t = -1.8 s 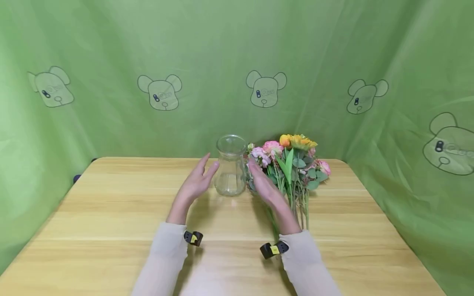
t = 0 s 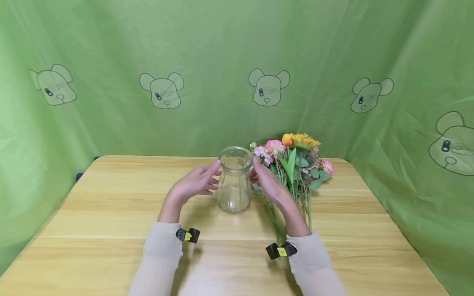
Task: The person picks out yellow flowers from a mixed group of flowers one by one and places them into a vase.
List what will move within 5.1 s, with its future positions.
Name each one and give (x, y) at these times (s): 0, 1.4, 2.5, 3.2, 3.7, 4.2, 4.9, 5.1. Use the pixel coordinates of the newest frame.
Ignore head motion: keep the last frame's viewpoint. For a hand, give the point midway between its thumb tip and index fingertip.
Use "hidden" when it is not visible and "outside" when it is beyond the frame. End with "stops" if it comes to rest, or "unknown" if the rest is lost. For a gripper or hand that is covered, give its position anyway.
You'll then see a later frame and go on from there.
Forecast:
left hand: (232, 167) (235, 157) stops
right hand: (263, 166) (262, 164) (263, 163) (287, 158) (298, 166) (301, 177) (301, 182) (301, 182)

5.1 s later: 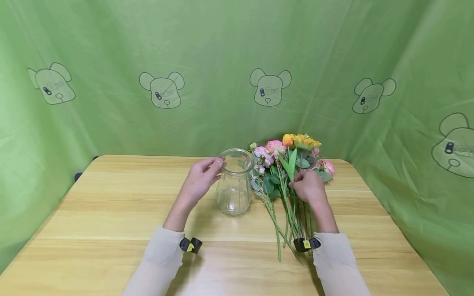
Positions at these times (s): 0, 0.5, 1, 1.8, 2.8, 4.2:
yellow-orange tulip: (292, 175) (293, 173) (286, 169) (264, 174) (274, 143) (267, 122)
right hand: (302, 183) (304, 178) (296, 174) (279, 179) (287, 149) (280, 128)

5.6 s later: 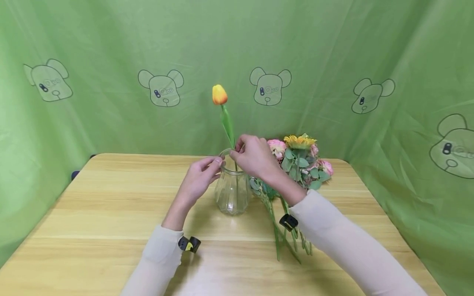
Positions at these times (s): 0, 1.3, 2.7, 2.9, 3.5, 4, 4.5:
right hand: (245, 154) (248, 153) (307, 165) (308, 169) (307, 174) (308, 173) (305, 161)

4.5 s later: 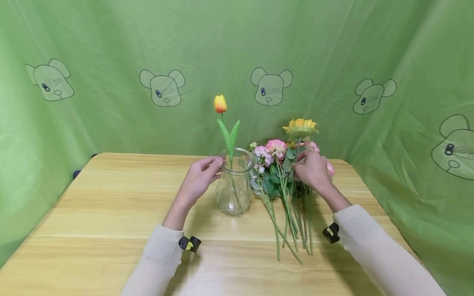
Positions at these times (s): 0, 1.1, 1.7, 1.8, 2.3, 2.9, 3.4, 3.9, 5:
wide yellow sunflower: (297, 157) (280, 157) (277, 156) (280, 150) (285, 133) (289, 121) (285, 116) (271, 125) (244, 139)
right hand: (306, 161) (289, 161) (285, 157) (287, 152) (294, 132) (302, 113) (298, 110) (281, 124) (254, 143)

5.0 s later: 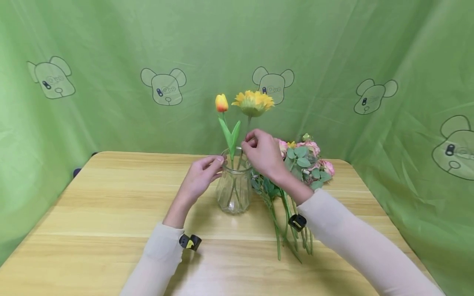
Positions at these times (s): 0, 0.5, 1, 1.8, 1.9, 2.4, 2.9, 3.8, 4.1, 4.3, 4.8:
wide yellow sunflower: (245, 138) (241, 145) stops
pink rose sprig: (290, 164) (290, 164) (290, 164) (290, 164) (290, 164) (290, 164) (290, 164) (287, 171) (288, 168) (291, 165) (317, 163)
right hand: (255, 142) (252, 147) (252, 150) (256, 145) (259, 143) (282, 148) (295, 175) (294, 183) (295, 182) (299, 180) (323, 174)

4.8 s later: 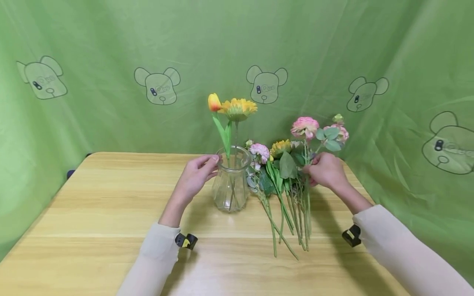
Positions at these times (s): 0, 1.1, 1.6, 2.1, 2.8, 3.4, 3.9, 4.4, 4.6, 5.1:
pink rose sprig: (310, 160) (313, 174) stops
yellow sunflower with broad leaf: (290, 171) (290, 171) (290, 171) (290, 171) (286, 171) (286, 170) (283, 167) (282, 159) (279, 155) (274, 145)
right hand: (317, 171) (320, 183) (319, 192) (313, 181) (305, 189) (303, 184) (300, 176) (297, 169) (295, 165) (290, 157)

